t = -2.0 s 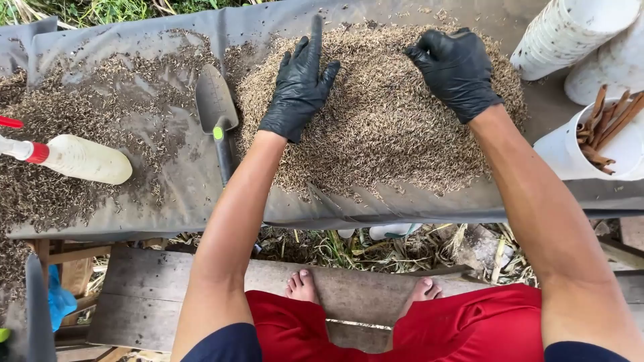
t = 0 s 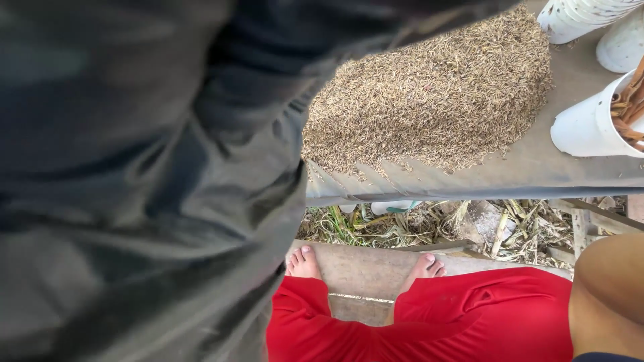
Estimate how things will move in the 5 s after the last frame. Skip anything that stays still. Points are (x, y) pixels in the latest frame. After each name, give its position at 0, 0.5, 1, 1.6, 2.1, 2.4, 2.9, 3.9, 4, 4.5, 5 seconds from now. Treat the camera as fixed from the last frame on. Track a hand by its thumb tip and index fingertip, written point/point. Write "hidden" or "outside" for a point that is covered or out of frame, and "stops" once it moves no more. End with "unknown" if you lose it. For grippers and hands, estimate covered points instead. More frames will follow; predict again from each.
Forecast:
pile of rice husk mix: (423, 90) (423, 90) (423, 90) (423, 90) (423, 90) (423, 90) (423, 90) (383, 58) (383, 58) (382, 61) (382, 63)

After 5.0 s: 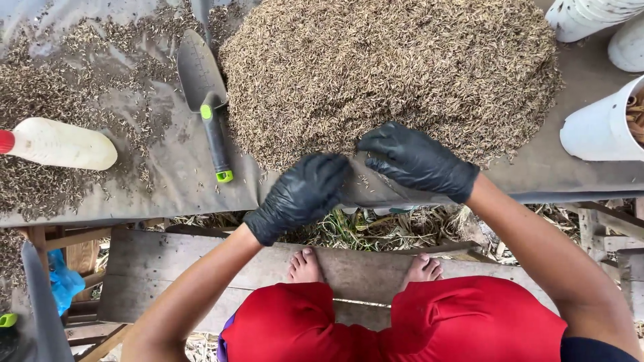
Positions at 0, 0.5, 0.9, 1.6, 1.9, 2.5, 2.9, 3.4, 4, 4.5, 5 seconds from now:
pile of rice husk mix: (387, 70) (389, 73) (388, 72) (384, 68) (383, 72) (388, 69) (377, 71) (369, 69) (370, 63) (366, 70) (365, 67)
left hand: (343, 199)/(349, 172) (332, 199)/(333, 180) (323, 219)/(321, 210) (319, 204)/(315, 180) (310, 204)/(310, 181) (313, 190)/(317, 161) (310, 183)/(319, 154) (289, 197)/(288, 163) (294, 200)/(287, 162) (297, 200)/(289, 162) (300, 200)/(290, 158)
right hand: (361, 154)/(355, 149) (346, 184)/(341, 170) (323, 180)/(320, 182) (324, 179)/(323, 180) (305, 165)/(309, 172) (544, 69)/(570, 48) (552, 35)/(553, 21) (486, 17)/outside outside outside outside

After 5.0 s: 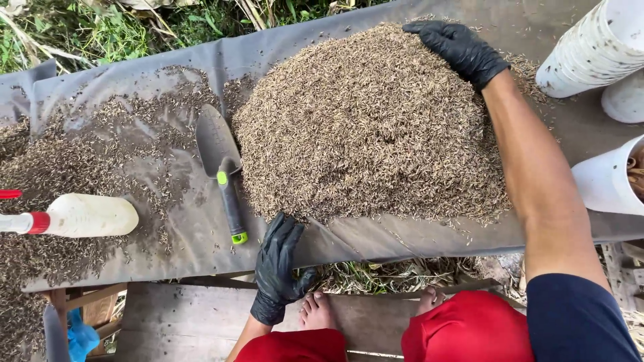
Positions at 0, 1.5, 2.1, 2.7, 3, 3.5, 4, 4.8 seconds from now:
pile of rice husk mix: (367, 126) (373, 131) (367, 130) (361, 129) (358, 129) stops
left hand: (312, 267)/(300, 225) (311, 270)/(302, 229) (308, 268)/(300, 229) (305, 268)/(299, 230) (306, 270)/(300, 231) (307, 263)/(299, 230) (307, 276)/(299, 233) (303, 277)/(294, 234)
right hand: (418, 30)/(405, 25) (487, 81)/(484, 51) (499, 95)/(485, 77) (541, 140)/(533, 106) (503, 142)/(503, 117) (442, 129)/(460, 95) (537, 83)/(502, 62) (464, 25)/(449, 12)

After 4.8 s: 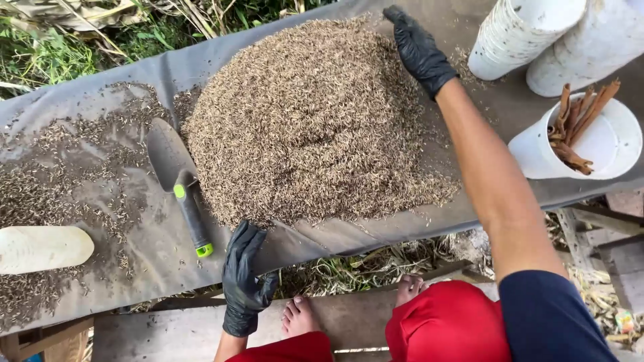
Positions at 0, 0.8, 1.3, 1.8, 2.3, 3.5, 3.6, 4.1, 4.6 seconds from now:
pile of rice husk mix: (312, 126) (311, 127) (313, 133) (314, 135) (314, 141) (308, 139) (309, 140) (310, 144) (316, 135)
left hand: (273, 276)/(261, 235) (268, 271)/(261, 232) (197, 62)/(235, 23) (259, 49)/(282, 30) (274, 28)/(273, 26) (252, 38)/(254, 43) (259, 40)/(262, 56) (262, 50)/(259, 75) (283, 32)/(282, 19)
right hand: (393, 21)/(382, 10) (355, 33)/(343, 29) outside/(314, 1) (298, 31)/(285, 22) (281, 39)/(289, 44) (260, 28)/(267, 41) (255, 38)/(266, 49) (258, 55)/(264, 61) (295, 23)/(301, 20)

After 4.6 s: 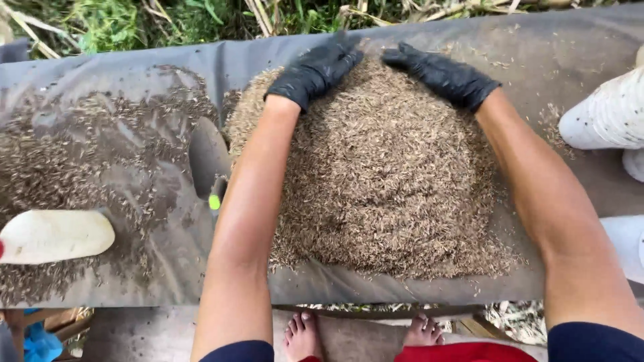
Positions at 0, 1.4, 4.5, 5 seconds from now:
pile of rice husk mix: (372, 169) (389, 195) (367, 184) (367, 184)
left hand: (365, 50)/(362, 30) (374, 123)/(364, 76) (496, 288)/(530, 263) (455, 361)/(494, 312)
right hand: (393, 53)/(387, 39) (422, 124)/(418, 90) unknown

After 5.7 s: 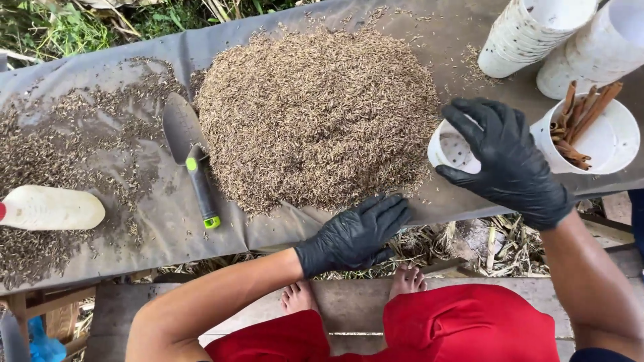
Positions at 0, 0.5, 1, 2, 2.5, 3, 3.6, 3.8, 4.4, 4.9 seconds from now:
grey and green garden trowel: (190, 159) (190, 159) (190, 159) (197, 144) (370, 85) (491, 155) (431, 163) (414, 153) (429, 149) (455, 140)
white plastic cup with drainage holes: (458, 144) (307, 153) (258, 210) (99, 173) (226, 127) (280, 119) (277, 129) (282, 135) (316, 111) (313, 118)
left hand: (397, 251)/(409, 210) (341, 182)/(282, 112) (273, 236)/(220, 176) (211, 190)/(95, 150) (260, 169)/(173, 109) (309, 156)/(232, 99) (300, 165)/(237, 108) (304, 171)/(245, 110) (332, 153)/(282, 72) (330, 151)/(286, 87)
right hand: (436, 168)/(441, 108) (299, 186)/(277, 102) (322, 261)/(322, 250) (229, 172)/(213, 171) (412, 106)/(389, 83) (553, 196)/(544, 156) (469, 194)/(457, 166) (445, 183)/(441, 152) (466, 175)/(457, 147) (499, 171)/(496, 134)

